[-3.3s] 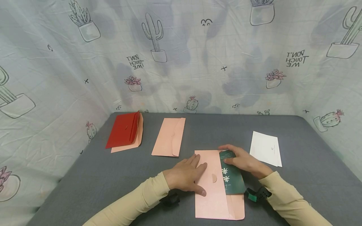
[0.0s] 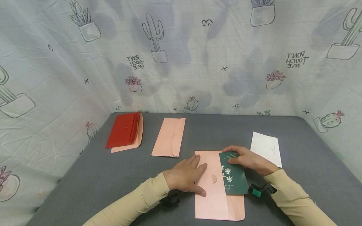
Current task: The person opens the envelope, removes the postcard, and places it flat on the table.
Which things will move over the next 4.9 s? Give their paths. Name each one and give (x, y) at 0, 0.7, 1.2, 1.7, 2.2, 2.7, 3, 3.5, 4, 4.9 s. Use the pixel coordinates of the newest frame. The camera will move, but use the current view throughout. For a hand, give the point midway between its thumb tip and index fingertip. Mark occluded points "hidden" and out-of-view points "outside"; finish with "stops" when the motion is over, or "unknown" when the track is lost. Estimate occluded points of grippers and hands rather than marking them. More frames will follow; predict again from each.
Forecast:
green postcard with white lettering: (234, 174) (235, 174) (235, 173) (236, 173) (237, 173) (237, 172) (236, 172) (236, 169) (235, 167) (230, 159)
right hand: (224, 158) (225, 158) (226, 157) (226, 156) (227, 156) (227, 154) (228, 153) (229, 150) (228, 150) (229, 147)

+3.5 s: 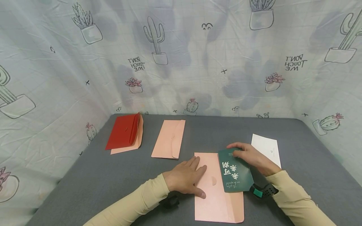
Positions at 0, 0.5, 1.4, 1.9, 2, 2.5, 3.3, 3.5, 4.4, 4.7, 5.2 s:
green postcard with white lettering: (235, 171) (234, 169) (230, 161) (229, 151) (229, 148) (232, 145) (247, 139) (249, 139) (256, 141) (258, 142) (259, 145)
right hand: (229, 152) (228, 151) (228, 149) (231, 143) (231, 142) (235, 141) (250, 136) (253, 137) (260, 140) (261, 141) (261, 143)

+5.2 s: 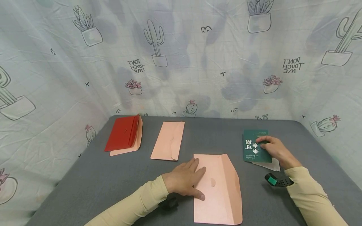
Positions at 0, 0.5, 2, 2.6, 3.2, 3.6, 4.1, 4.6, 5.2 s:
right hand: (260, 144) (261, 146) (261, 147) (261, 148) (261, 149) (261, 149) (261, 149) (260, 145) (239, 146)

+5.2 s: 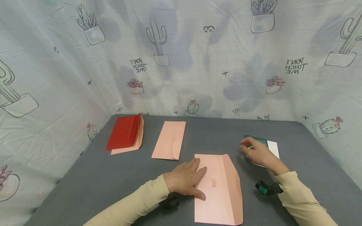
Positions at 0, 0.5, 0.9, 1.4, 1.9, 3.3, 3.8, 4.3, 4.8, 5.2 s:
pink envelope: (218, 188) (218, 188) (218, 188) (217, 188) (217, 187) (215, 167) (215, 164) (212, 162) (196, 152) (173, 145)
right hand: (240, 146) (229, 156) (228, 172) (224, 169) (223, 168) (225, 148) (227, 150) (232, 142) (238, 159) (244, 174)

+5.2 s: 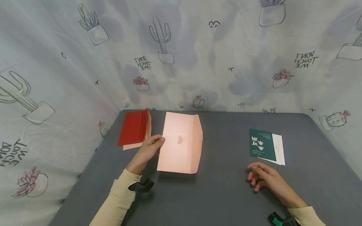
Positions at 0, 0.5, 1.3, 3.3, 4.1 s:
pink envelope: (180, 143) (148, 139) (131, 137) (133, 139) (133, 139)
left hand: (162, 143) (130, 138) (112, 136) (82, 105) (150, 149)

